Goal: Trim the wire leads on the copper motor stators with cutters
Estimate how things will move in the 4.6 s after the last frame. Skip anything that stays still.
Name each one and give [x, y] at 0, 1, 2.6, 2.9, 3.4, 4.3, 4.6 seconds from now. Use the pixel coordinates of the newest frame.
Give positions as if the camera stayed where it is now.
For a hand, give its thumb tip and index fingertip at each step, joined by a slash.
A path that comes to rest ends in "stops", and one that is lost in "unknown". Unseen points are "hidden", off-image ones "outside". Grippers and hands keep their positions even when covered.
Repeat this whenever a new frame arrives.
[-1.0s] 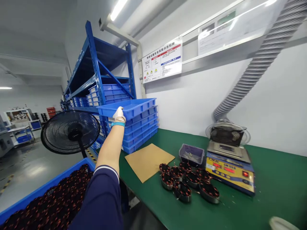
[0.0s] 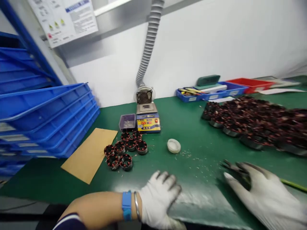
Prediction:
green-handled cutters: [254, 176] [257, 184] stops
copper-wound motor stator: hidden [265, 142] [184, 177] [182, 179] [187, 183] [188, 191] [187, 191]
left hand: outside/[188, 191] [188, 193]/[192, 188] [188, 179]/[187, 184] [187, 177]/[187, 182] [189, 184]/[190, 189] [192, 190]/[192, 197] [189, 191]/[193, 198]
right hand: [227, 172]/[229, 163] [256, 143]/[262, 139] [193, 178]/[191, 178] [194, 178]/[194, 181] [195, 171]/[203, 191] [202, 197]/[211, 209] unknown

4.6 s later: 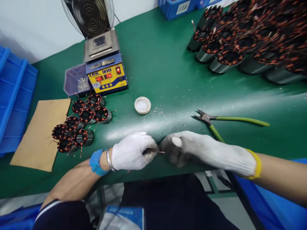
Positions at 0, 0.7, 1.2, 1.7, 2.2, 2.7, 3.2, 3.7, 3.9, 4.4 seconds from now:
copper-wound motor stator: [149, 152] [146, 159] [150, 156] [152, 188] [146, 183] [147, 150] [145, 150] [151, 148] stops
left hand: [151, 152]/[154, 157] [149, 173]/[152, 163] [149, 158]/[152, 141] [160, 196]/[157, 191] [152, 191]/[152, 189] [138, 139]/[137, 128] [142, 153]/[153, 141] [156, 146]/[156, 147] stops

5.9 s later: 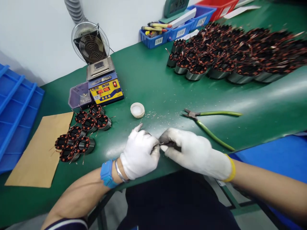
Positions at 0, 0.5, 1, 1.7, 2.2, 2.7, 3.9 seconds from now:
left hand: [156, 145]/[158, 149] [156, 144]/[158, 149] [154, 147]/[156, 137] [152, 148]/[157, 146] [154, 143]/[155, 146] [155, 143]/[155, 146] [156, 144]/[157, 149]
right hand: [162, 144]/[161, 145] [164, 145]/[159, 143] [166, 153]/[167, 150] [162, 147]/[161, 150] [161, 146]/[159, 144] [163, 146]/[161, 148] [163, 147]/[160, 148]

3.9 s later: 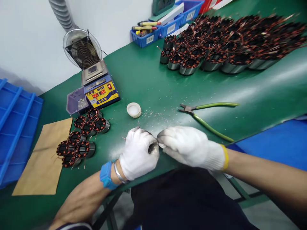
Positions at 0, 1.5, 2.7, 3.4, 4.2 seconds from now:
copper-wound motor stator: [152, 148] [145, 148] [150, 148] stops
left hand: [154, 143]/[156, 148] [142, 151]/[148, 132] [153, 144]/[155, 148] stops
right hand: [162, 145]/[159, 146] [154, 162]/[154, 155] [162, 144]/[159, 145] [167, 146]/[162, 146] [167, 153]/[160, 152]

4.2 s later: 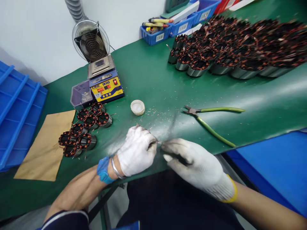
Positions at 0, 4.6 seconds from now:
green-handled cutters: [203, 116] [212, 109]
left hand: [154, 142]/[155, 146] [147, 137]/[149, 139]
right hand: [167, 152]/[160, 150] [201, 126]/[195, 109]

